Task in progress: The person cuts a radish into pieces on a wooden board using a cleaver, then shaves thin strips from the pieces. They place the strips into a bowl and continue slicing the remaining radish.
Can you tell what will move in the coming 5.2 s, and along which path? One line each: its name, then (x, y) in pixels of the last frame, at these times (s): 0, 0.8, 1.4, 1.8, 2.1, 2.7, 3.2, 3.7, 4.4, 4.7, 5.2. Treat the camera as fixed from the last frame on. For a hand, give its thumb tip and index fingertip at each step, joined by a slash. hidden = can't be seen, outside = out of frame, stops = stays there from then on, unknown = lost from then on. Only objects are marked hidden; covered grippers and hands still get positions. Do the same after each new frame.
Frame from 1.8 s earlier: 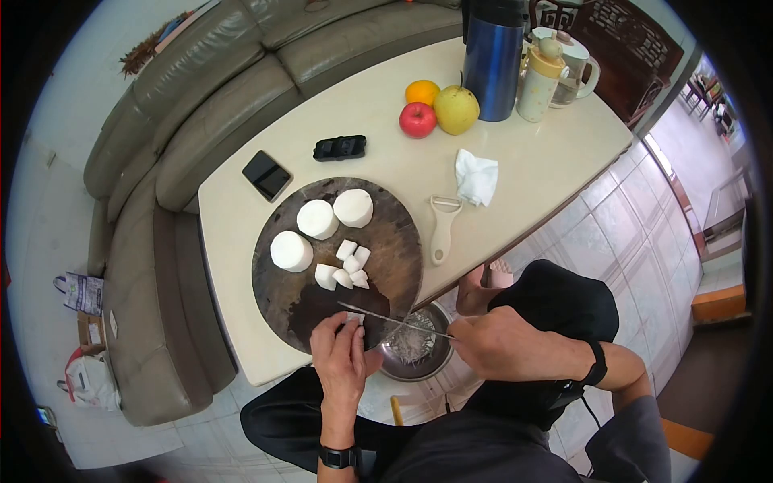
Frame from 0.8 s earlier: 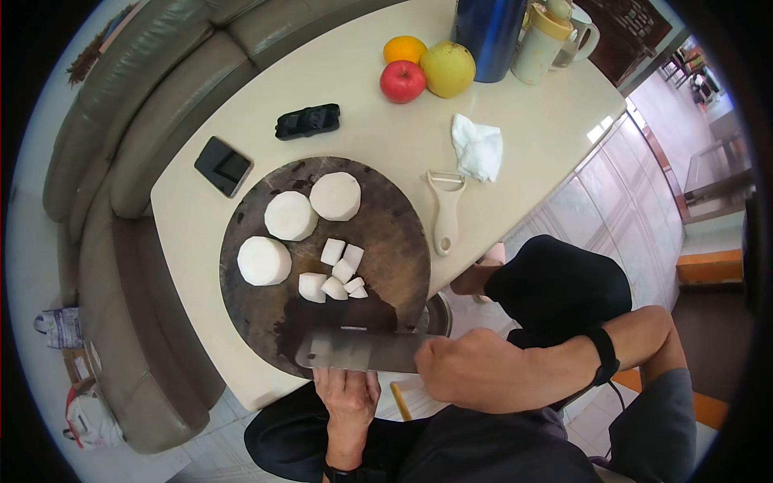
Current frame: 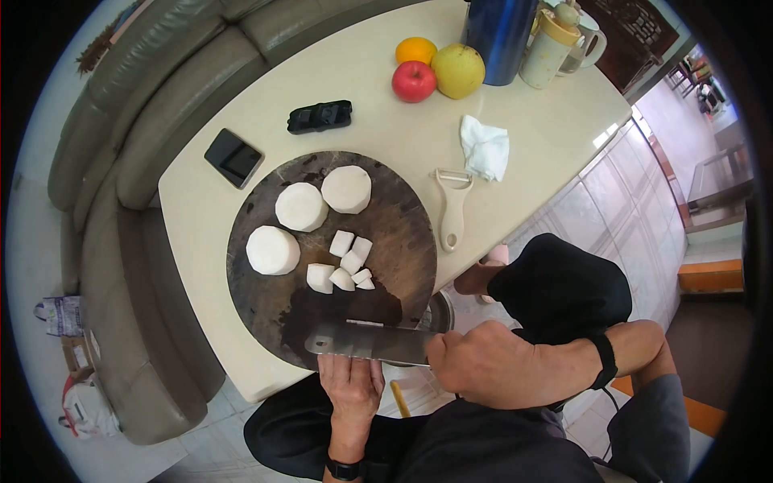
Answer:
steel cleaver: (379, 343) (362, 343) (378, 348) (365, 343) (370, 349) (370, 348) (371, 343) (364, 342) (388, 339) (386, 352) (390, 344)
bunch of thin radish slices and strips: (364, 322) (354, 324) (367, 328) (358, 326) (364, 329) (365, 331) (364, 329) (360, 327) (367, 337) (377, 338) (375, 332)
left hand: (366, 352)/(367, 337) (369, 351)/(367, 339) (368, 355)/(365, 345) (367, 355)/(364, 344) (368, 354)/(365, 343) (368, 355)/(364, 345) (370, 353)/(364, 345) (370, 353)/(365, 345) (371, 360)/(365, 351) stops
right hand: (458, 368)/(453, 354) (439, 370)/(436, 362) (457, 368)/(453, 357) (441, 369)/(435, 352) (448, 369)/(445, 358) (448, 370)/(446, 361) (447, 367)/(442, 350) (437, 367)/(430, 351) (469, 361)/(463, 346) stops

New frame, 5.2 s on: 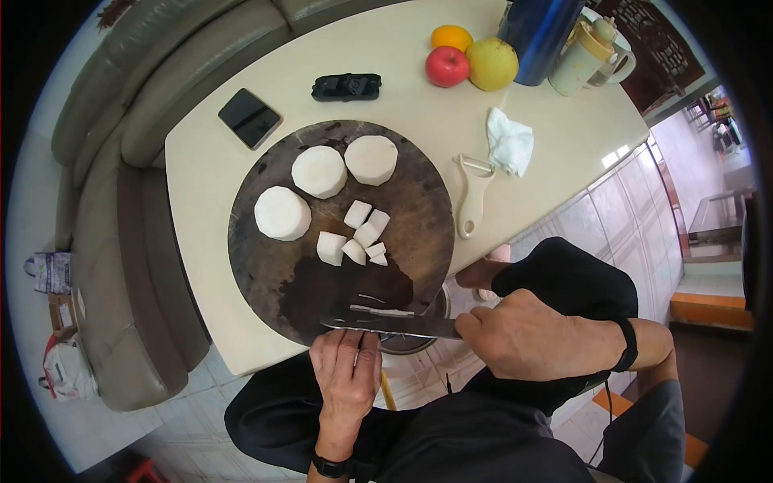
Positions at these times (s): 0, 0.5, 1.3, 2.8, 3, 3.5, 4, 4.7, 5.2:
steel cleaver: (400, 325) (404, 341) (380, 332) (374, 324) (374, 332) (373, 350) (368, 352) (359, 353) (354, 351)
bunch of thin radish slices and strips: (382, 312) (387, 318) (373, 311) (368, 312) (357, 328) (365, 333) (365, 332) (356, 331) (351, 333)
left hand: (373, 344)/(370, 334) (371, 352)/(370, 337) (372, 348)/(371, 338) (368, 349)/(365, 339) (363, 354)/(358, 347) (356, 356)/(355, 350) stops
right hand: (485, 349)/(482, 332) (484, 366)/(484, 349) (462, 361)/(461, 347) (454, 355)/(449, 339) (458, 363)/(453, 348) (452, 374)/(448, 363) (447, 378)/(448, 370) (439, 378)/(434, 367) (436, 377)/(430, 363)

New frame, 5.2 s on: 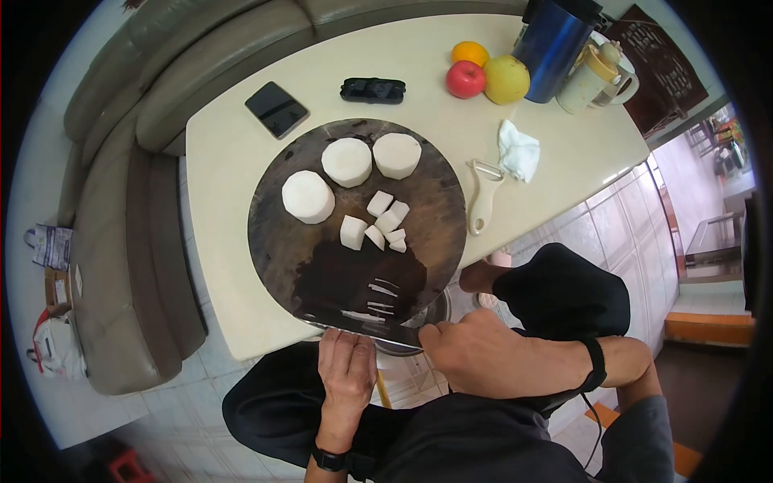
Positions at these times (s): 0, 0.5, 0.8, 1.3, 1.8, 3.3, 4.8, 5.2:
steel cleaver: (370, 330) (365, 324) (372, 320) (394, 322) (445, 324) (449, 370) (564, 306) (562, 305)
bunch of thin radish slices and strips: (365, 316) (361, 314) (366, 315) (364, 336) (363, 355) (383, 356) hidden hidden
white radish wedge: (376, 237) (376, 237) (376, 237) (376, 237) (376, 237) (376, 237) (376, 237) (371, 264)
left hand: (366, 342)/(366, 335) (367, 340)/(367, 331) (364, 340)/(363, 331) (319, 336)/(346, 315) (336, 353)/(347, 331) (367, 343)/(364, 333) (404, 298)/(398, 279) (379, 255)/(389, 235)
right hand: (448, 358)/(444, 343) (438, 355)/(432, 339) (449, 352)/(445, 340) (444, 358)/(456, 368) (483, 367)/(490, 369) (486, 399)/(498, 408) (588, 347)/(579, 355) (583, 352)/(574, 358)

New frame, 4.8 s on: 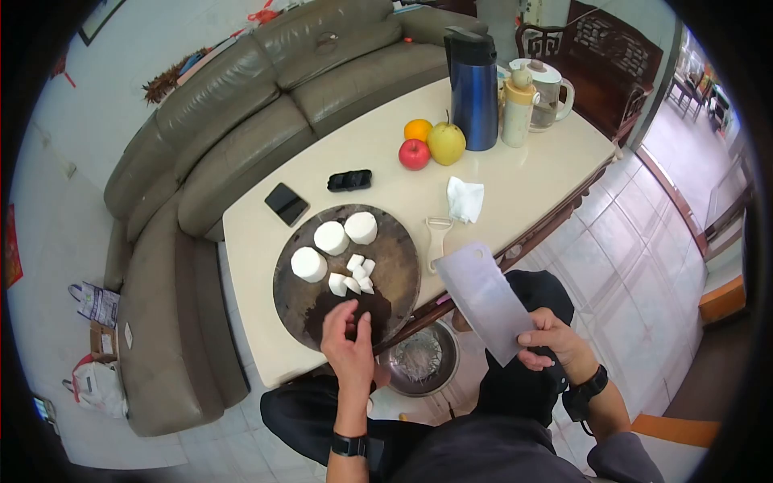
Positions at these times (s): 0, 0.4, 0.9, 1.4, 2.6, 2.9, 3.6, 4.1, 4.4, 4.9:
steel cleaver: (489, 307) (485, 306) (476, 310) (437, 323) (356, 326) (354, 326) (336, 325) (339, 329) (334, 323) (342, 330)
white radish wedge: (353, 285) (351, 303) (348, 326) hidden (354, 341) (356, 353) (358, 353) (359, 352) (360, 355) (361, 360)
small white radish piece: (368, 290) (369, 289) (374, 305) stops
left hand: (366, 319)/(359, 306) (352, 294)/(356, 280) (346, 329)/(345, 319) (339, 334)/(343, 324) (360, 355)/(352, 344) (368, 368)/(358, 356) (368, 363)/(358, 349) (367, 365)/(360, 355) (362, 359)/(355, 348) (367, 374)/(361, 365)
right hand: (524, 338)/(519, 348) (519, 343)/(515, 351) (510, 350)/(507, 357) (466, 355)/(476, 364) (414, 339)/(411, 326) (411, 332)/(409, 319) (389, 332)/(385, 317) (392, 333)/(389, 318) (383, 333)/(381, 319) (398, 335)/(394, 320)

